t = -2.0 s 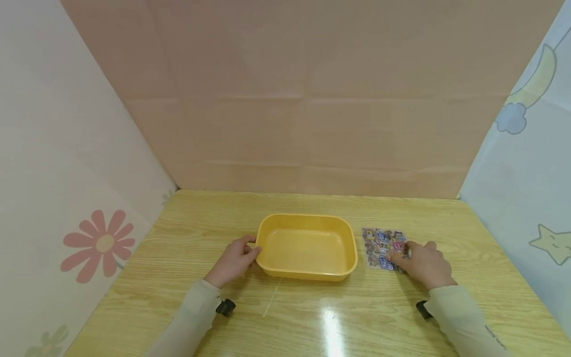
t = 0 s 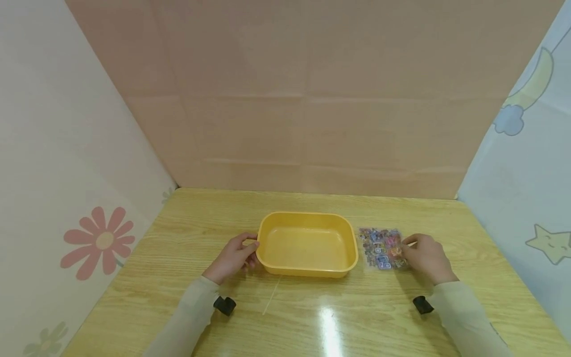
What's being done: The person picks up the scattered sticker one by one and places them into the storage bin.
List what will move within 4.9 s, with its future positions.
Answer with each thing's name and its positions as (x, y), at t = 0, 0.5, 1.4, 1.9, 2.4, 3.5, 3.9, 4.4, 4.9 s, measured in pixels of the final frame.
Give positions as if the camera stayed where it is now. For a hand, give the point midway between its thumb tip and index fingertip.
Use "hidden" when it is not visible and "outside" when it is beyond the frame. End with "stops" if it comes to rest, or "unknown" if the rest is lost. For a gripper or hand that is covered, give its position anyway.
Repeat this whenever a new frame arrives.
clear sticker sheet with square cartoon stickers: (381, 247) (382, 239) (386, 215) (367, 216) (337, 229) (310, 243) (305, 246) (295, 251) (295, 251)
right hand: (412, 247) (411, 237) (413, 217) (392, 216) (362, 225) (330, 233) (327, 237) (327, 239) (332, 233)

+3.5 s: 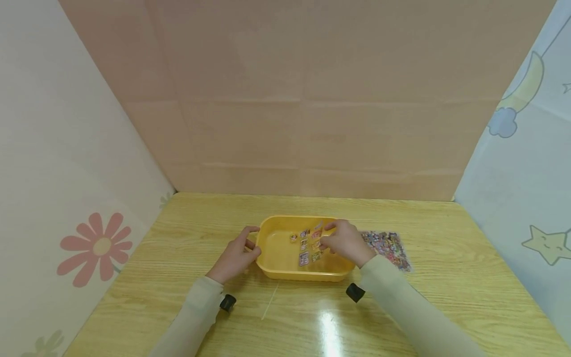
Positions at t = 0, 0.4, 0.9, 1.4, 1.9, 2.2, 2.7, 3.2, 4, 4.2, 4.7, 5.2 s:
clear sticker sheet with square cartoon stickers: (308, 246) (303, 249) (293, 254) stops
right hand: (328, 236) (324, 240) (325, 242) (330, 236) (360, 228) (375, 234) (397, 246) (400, 251) (399, 252) (399, 252) (399, 252) (406, 253)

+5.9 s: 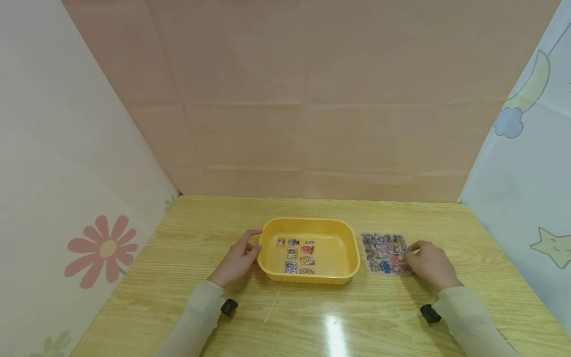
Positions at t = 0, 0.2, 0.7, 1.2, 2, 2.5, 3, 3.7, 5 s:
clear sticker sheet with blue and pink cartoon stickers: (385, 252) (386, 252) (386, 246) (384, 241) (386, 231) (387, 227) (387, 221) (375, 219) (328, 232)
right hand: (417, 255) (417, 253) (417, 246) (415, 242) (417, 234) (418, 229) (420, 224) (408, 220) (354, 229)

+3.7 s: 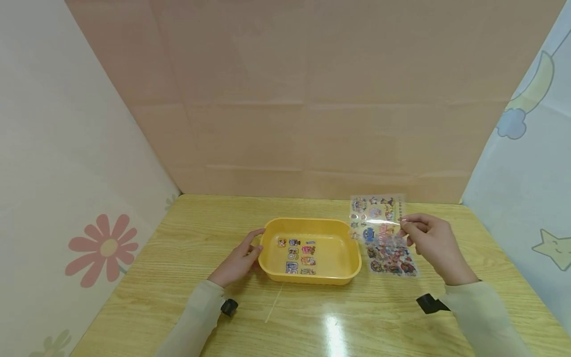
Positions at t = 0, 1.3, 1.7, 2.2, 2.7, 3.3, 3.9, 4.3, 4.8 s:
clear sticker sheet with blue and pink cartoon stickers: (377, 220) (330, 232) (320, 241) (319, 246) (316, 250) (313, 251) (311, 253) (306, 257) (306, 257)
right hand: (410, 221) (356, 230) (344, 237) (340, 239) (341, 246) (334, 248) (336, 248) (338, 246) (348, 232)

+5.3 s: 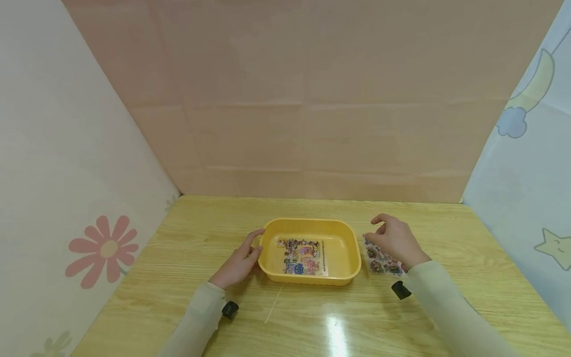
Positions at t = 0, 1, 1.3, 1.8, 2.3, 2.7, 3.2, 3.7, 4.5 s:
clear sticker sheet with red cartoon stickers and a bow: (383, 260) (384, 251) (384, 251) (385, 251) (385, 251) (385, 251) (386, 250) (386, 248) (383, 242)
right hand: (373, 231) (405, 251) (404, 252) (403, 253) (403, 253) (404, 252) (412, 253) (415, 253) (415, 245)

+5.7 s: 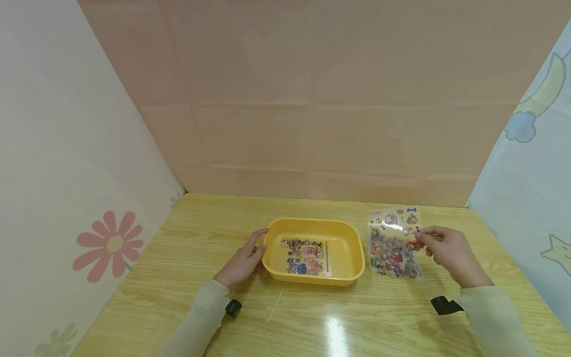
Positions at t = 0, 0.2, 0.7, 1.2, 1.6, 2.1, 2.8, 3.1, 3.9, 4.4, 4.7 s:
clear sticker sheet with red cartoon stickers and a bow: (394, 230) (395, 228) (388, 225) (370, 229) (356, 232) (341, 235) (325, 238) (320, 244) (318, 252) stops
right hand: (424, 234) (425, 232) (416, 228) (399, 233) (385, 233) (367, 233) (348, 238) (340, 242) (341, 249) stops

